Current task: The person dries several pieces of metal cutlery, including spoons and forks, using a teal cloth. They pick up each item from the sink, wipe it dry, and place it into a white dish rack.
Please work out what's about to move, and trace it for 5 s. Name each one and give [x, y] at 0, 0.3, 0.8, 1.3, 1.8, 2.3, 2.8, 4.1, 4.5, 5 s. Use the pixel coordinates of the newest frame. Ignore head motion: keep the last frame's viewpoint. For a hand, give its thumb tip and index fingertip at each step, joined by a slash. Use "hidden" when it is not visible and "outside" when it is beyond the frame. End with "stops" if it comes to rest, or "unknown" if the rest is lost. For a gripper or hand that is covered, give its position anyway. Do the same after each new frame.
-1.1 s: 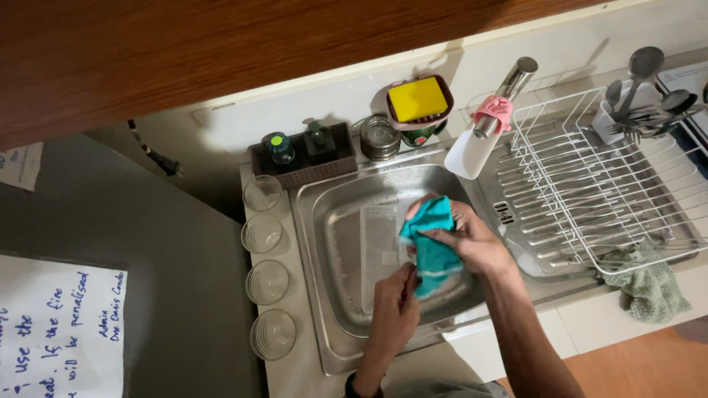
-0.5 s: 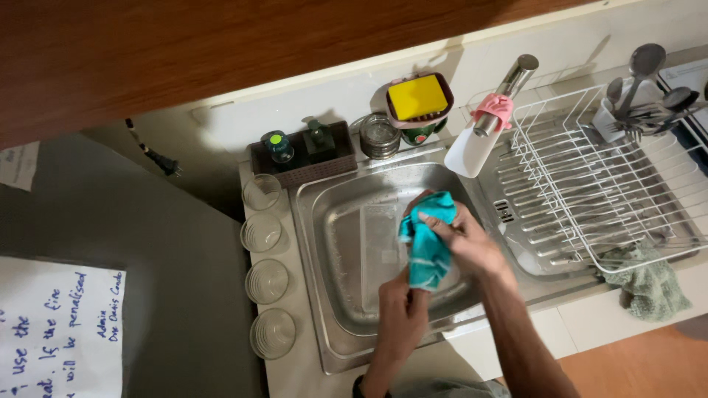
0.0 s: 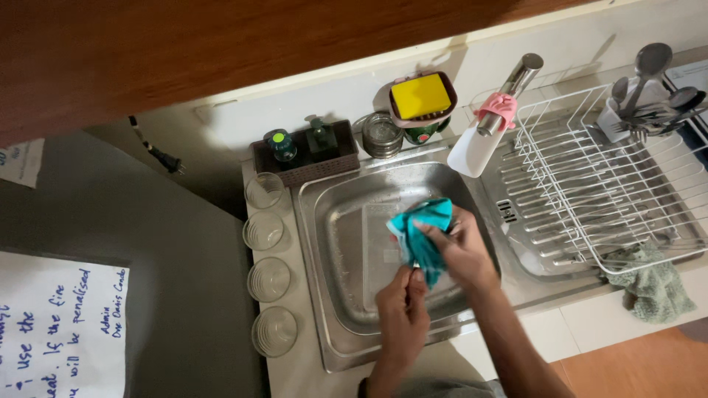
teal cloth: [423, 235] [430, 230] [418, 235] [424, 234] [409, 246] [413, 263] [420, 294] [408, 256] [414, 242] [419, 243]
metal spoon: [416, 264] [426, 256] [405, 260] [413, 232] [398, 240] [396, 249] [382, 254] [412, 271] [416, 273] [412, 287]
left hand: [418, 280]/[422, 300] [428, 278]/[431, 298] [409, 275]/[408, 298] [410, 277]/[411, 281] [386, 237]/[384, 242] [378, 233]/[383, 244] [355, 225]/[362, 233] [415, 292]/[418, 313] [417, 298]/[421, 314] [414, 305]/[415, 322]
right hand: [418, 232]/[421, 231] [442, 209]/[436, 220] [405, 248]/[407, 243] [416, 234]/[419, 243] [395, 257]/[407, 272] [401, 272]/[415, 291] [409, 294]/[420, 309] [430, 276]/[426, 284] [414, 257]/[430, 270] [422, 242]/[423, 244]

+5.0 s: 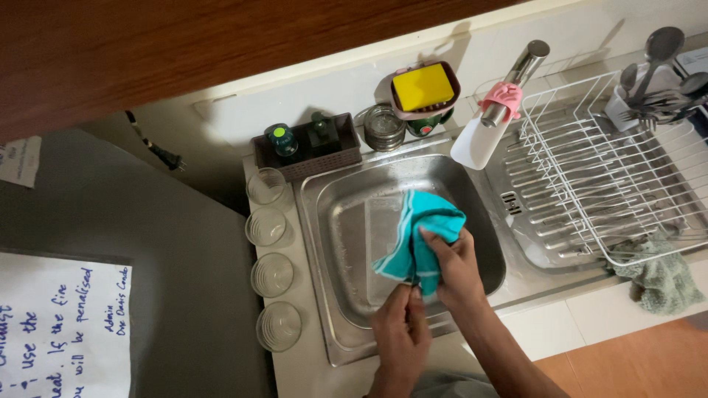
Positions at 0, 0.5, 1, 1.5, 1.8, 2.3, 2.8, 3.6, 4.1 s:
teal cloth: [423, 237] [440, 214] [456, 209] [420, 233] [400, 241] [403, 279] [423, 299] [450, 284] [482, 279]
metal spoon: [416, 281] [411, 279] [399, 274] [392, 260] [395, 261] [399, 264] [404, 266] [396, 298] [454, 295]
left hand: [417, 299]/[419, 316] [412, 304]/[415, 322] [400, 301]/[407, 324] [397, 284]/[407, 305] [413, 286]/[419, 300] [380, 266]/[379, 265] [405, 274]/[409, 279] [397, 294]/[409, 301] [451, 310]/[450, 320]
right hand: [425, 236]/[426, 238] [451, 217]/[440, 204] [461, 200]/[455, 199] [448, 229]/[411, 223] [406, 255]/[418, 267] [398, 281]/[418, 297] [420, 303]/[436, 322] [465, 288]/[453, 265] [470, 304]/[470, 303]

